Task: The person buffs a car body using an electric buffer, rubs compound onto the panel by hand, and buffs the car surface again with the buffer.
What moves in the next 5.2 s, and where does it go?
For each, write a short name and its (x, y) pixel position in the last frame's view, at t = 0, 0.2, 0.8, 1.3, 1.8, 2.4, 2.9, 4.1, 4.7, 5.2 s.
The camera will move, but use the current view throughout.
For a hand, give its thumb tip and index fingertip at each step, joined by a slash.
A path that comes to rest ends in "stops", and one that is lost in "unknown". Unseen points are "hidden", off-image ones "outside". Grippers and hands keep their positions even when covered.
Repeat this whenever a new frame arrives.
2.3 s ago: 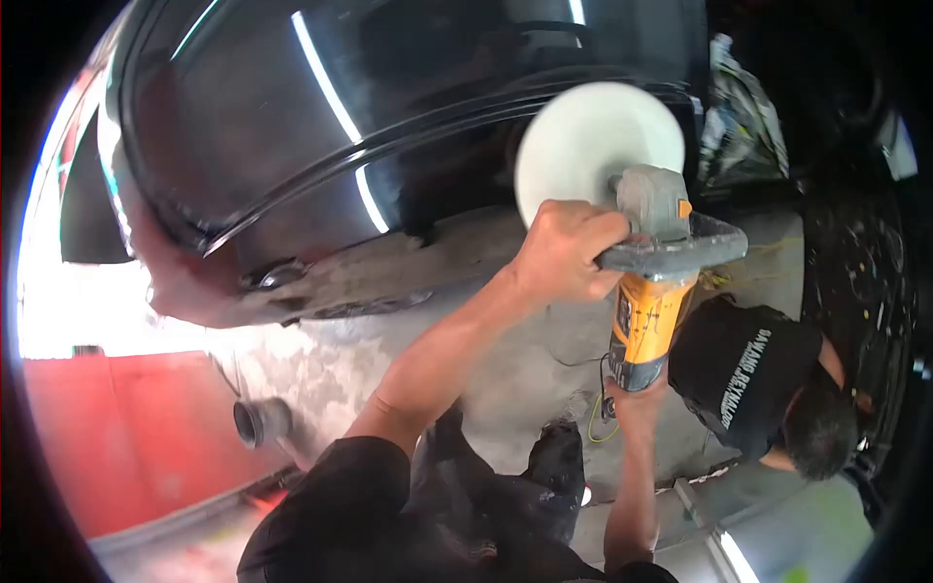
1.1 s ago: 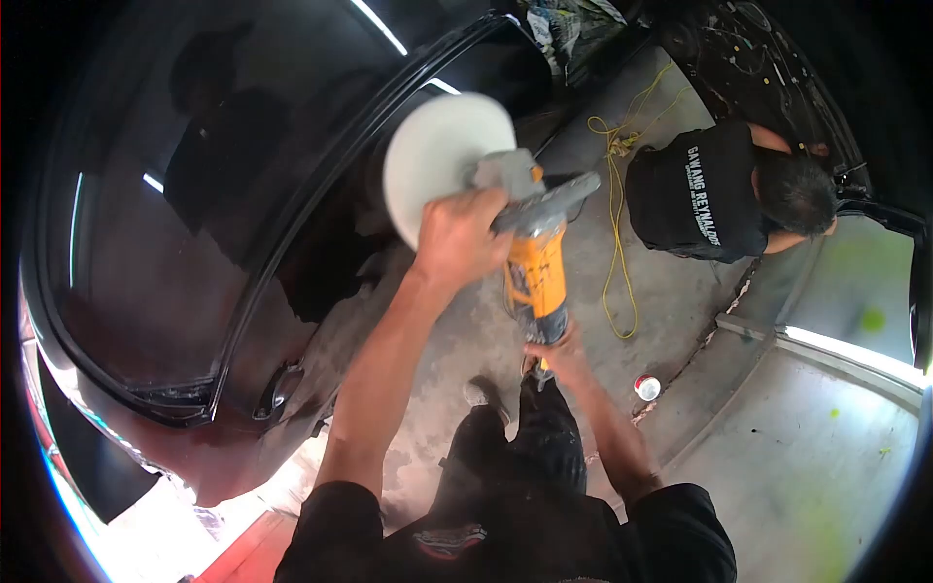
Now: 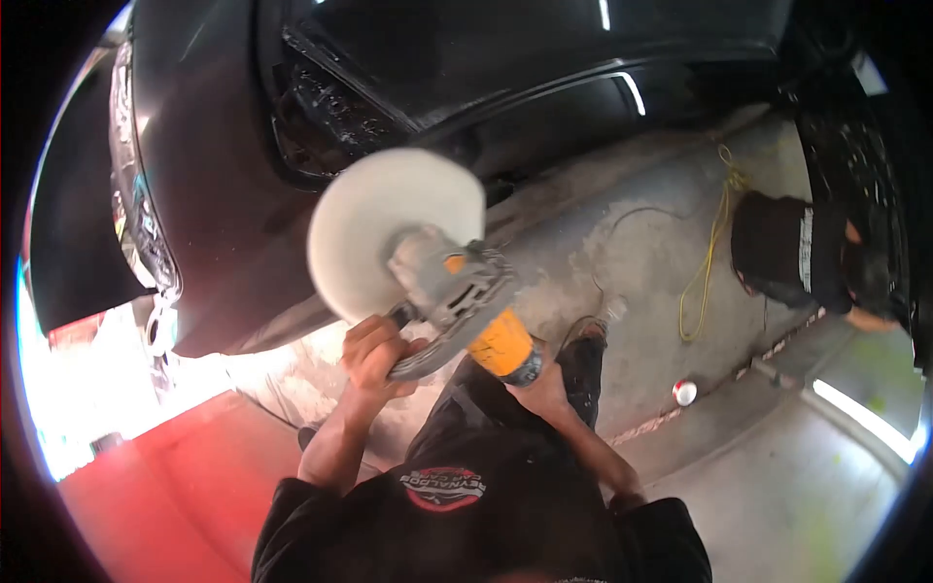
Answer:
orange electric buffer with white pad: (452, 291) (461, 282) (660, 205) (411, 295) (415, 314) (400, 315) (412, 301) (568, 227) (706, 175) (532, 223)
left hand: (426, 339)/(402, 348) (433, 326)/(418, 338) (673, 211)/(685, 191) (365, 334)/(346, 346) (396, 350)/(382, 352) (390, 351)/(371, 356) (396, 347)/(383, 348) (572, 244)/(572, 242) (720, 170)/(726, 155) (518, 252)/(519, 253)
right hand: (503, 376)/(525, 338) (501, 373)/(523, 336) (591, 321)/(608, 302) (417, 382)/(444, 353) (404, 382)/(425, 359) (409, 384)/(430, 359) (426, 384)/(447, 354) (503, 341)/(528, 309) (626, 278)/(643, 261) (514, 353)/(541, 317)

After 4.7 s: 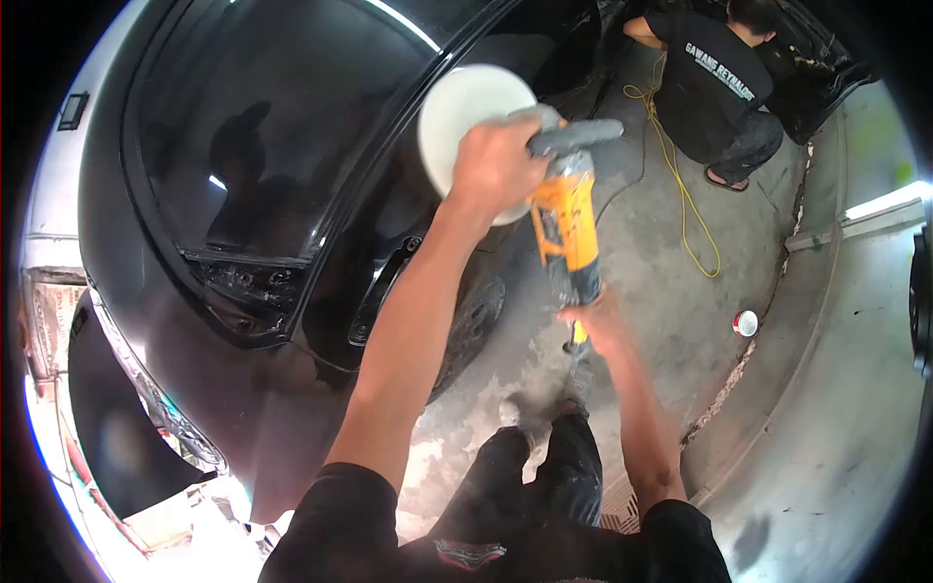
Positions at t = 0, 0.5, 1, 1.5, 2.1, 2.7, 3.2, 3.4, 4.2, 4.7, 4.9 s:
orange electric buffer with white pad: (550, 168) (417, 340) (557, 138) (622, 24) (459, 250) (547, 145) (635, 58) (640, 81) (615, 149) (626, 133) (602, 171)
left hand: (542, 157)/(536, 138) (384, 387)/(377, 391) (534, 130)/(531, 119) (618, 7)/outside (446, 290)/(417, 289) (541, 141)/(543, 125) (645, 41)/(642, 34) (648, 65)/(645, 59) (629, 133)/(627, 129) (639, 121)/(635, 120) (615, 159)/(611, 158)
right hand: (559, 316)/(570, 287) (492, 444)/(500, 400) (603, 288)/(611, 250) (651, 152)/(650, 134) (545, 365)/(553, 305) (575, 282)/(583, 246) (625, 152)/(630, 142) (626, 167)/(630, 159) (605, 216)/(602, 212) (615, 191)/(610, 191) (598, 228)/(590, 226)

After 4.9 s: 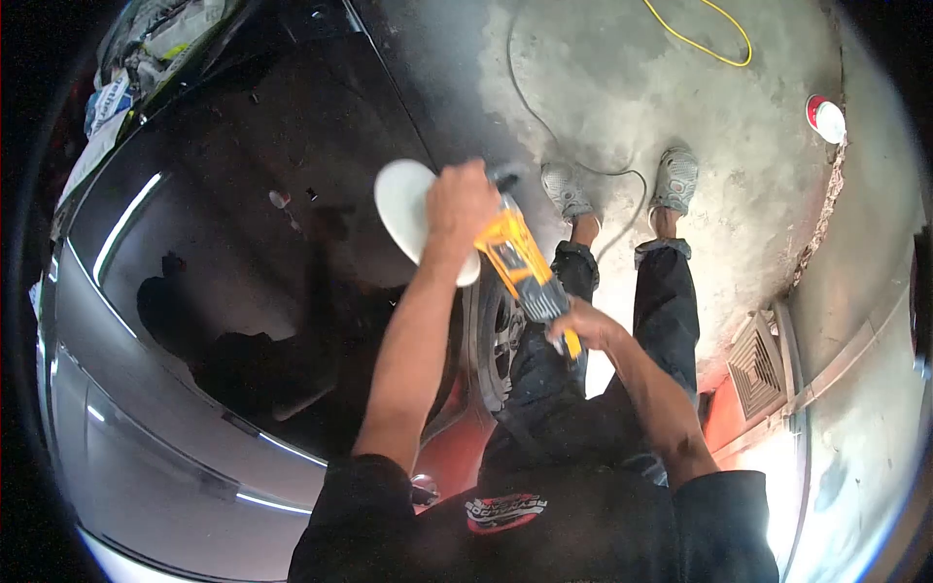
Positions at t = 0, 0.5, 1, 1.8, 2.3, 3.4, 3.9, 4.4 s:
orange electric buffer with white pad: (488, 222) (495, 190) (523, 242) (295, 406) (326, 462) (375, 515) (265, 537) (416, 514)
left hand: (485, 186)/(478, 177) (493, 155)/(477, 141) (525, 226)/(516, 214) (269, 517)/(257, 534) (321, 564)/(310, 576) (382, 582)/outside outside (430, 576)/(424, 581)
right hand: (550, 339)/(542, 319) (565, 308)/(556, 292) (597, 340)/(587, 314) (536, 428)/(520, 370) (543, 462)/(529, 415) (556, 506)/(546, 474) (503, 527)/(486, 501) (560, 512)/(550, 487)

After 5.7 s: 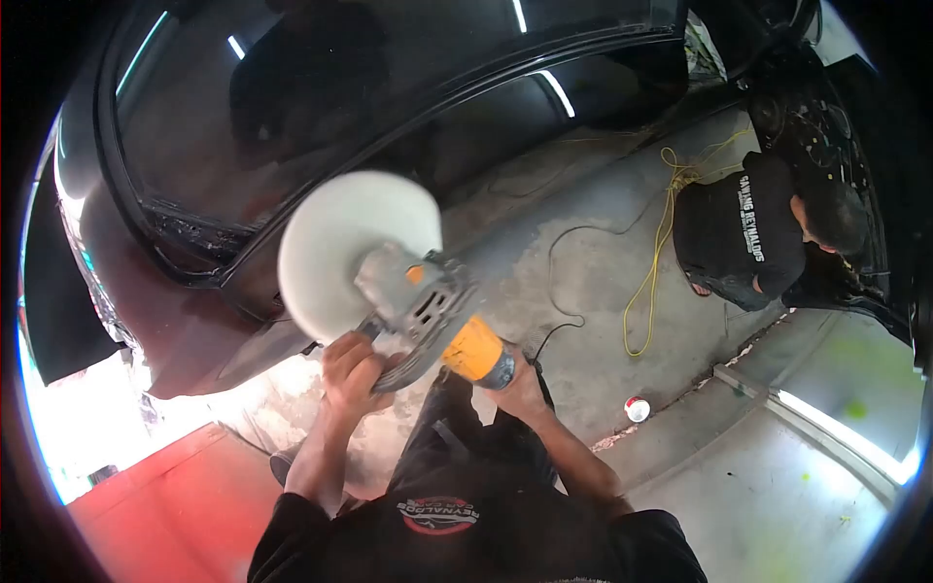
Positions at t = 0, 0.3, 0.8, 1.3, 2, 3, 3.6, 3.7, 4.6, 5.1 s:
orange electric buffer with white pad: (415, 299) (581, 211) (515, 262) (354, 366) (539, 273) (488, 332) (482, 325) (485, 321) (545, 290) (543, 287)
left hand: (400, 353)/(379, 365) (560, 255)/(576, 233) (470, 329)/(461, 322) (334, 419)/(326, 428) (514, 323)/(517, 307) (486, 359)/(485, 355) (499, 341)/(497, 344) (505, 337)/(503, 341) (557, 293)/(560, 289) (560, 288)/(562, 281)
right hand: (480, 381)/(499, 344) (559, 340)/(588, 313) (532, 379)/(564, 349) (435, 416)/(448, 382) (521, 383)/(550, 353) (473, 426)/(499, 384) (450, 403)/(467, 378) (451, 396)/(465, 373) (499, 355)/(507, 338) (503, 354)/(510, 336)

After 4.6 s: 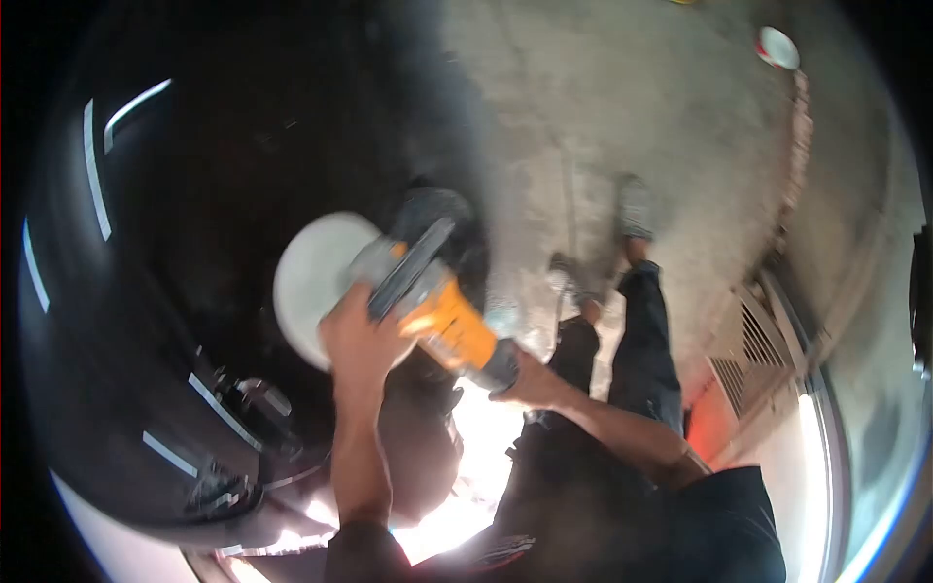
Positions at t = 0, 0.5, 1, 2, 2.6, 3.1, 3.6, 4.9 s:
orange electric buffer with white pad: (405, 284) (400, 284) (394, 183) (514, 225) (511, 207) (560, 236) (508, 232) (442, 372)
left hand: (385, 302)/(375, 295) (381, 287)/(368, 280) (375, 214)/(358, 211) (562, 262)/(544, 254) (564, 244)/(543, 238) (595, 270)/(576, 254) (553, 281)/(531, 267) (485, 401)/(481, 389)
right hand: (490, 398)/(493, 347) (492, 392)/(491, 340) (528, 298)/(528, 227) (813, 97)/(827, 79) (795, 95)/(808, 83) (786, 104)/(797, 99) (717, 62)/(701, 71) (322, 299)/(306, 276)

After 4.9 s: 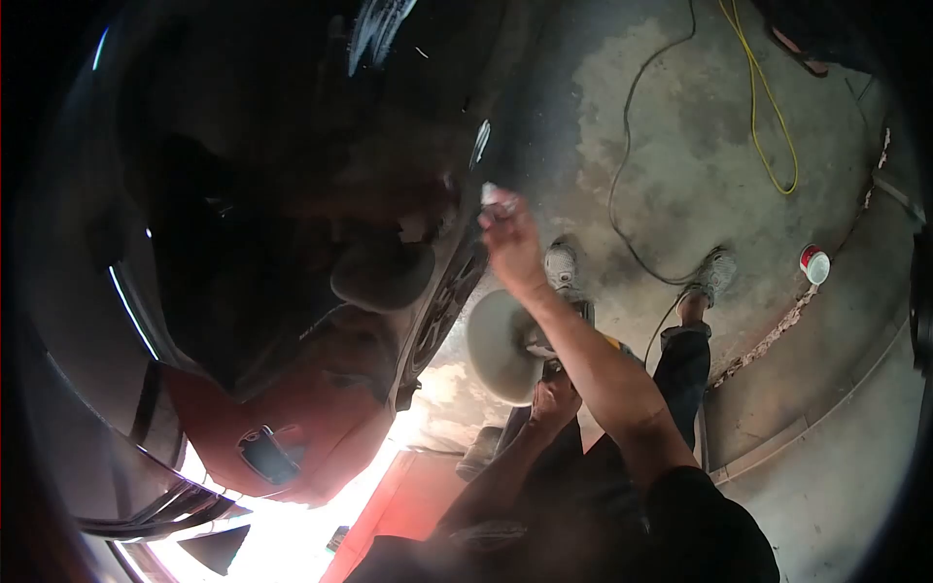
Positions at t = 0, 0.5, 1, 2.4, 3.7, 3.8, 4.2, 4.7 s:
orange electric buffer with white pad: (536, 344) (534, 343) (542, 349) (546, 346) (516, 405) (523, 406) (562, 395) (618, 347)
left hand: (587, 386)/(578, 372) (582, 383)/(563, 368) (577, 388)/(560, 376) (586, 389)/(569, 381) (539, 454)/(529, 450) (542, 455)/(531, 455) (575, 459)/(558, 456) (592, 420)/(583, 426)
right hand: (490, 209)/(494, 171) (389, 199)/(334, 144) (410, 77)/(410, 24) (501, 184)/(504, 169) (521, 252)/(504, 250) (539, 247)/(522, 245) (569, 254)/(542, 254) (690, 400)/(654, 363)

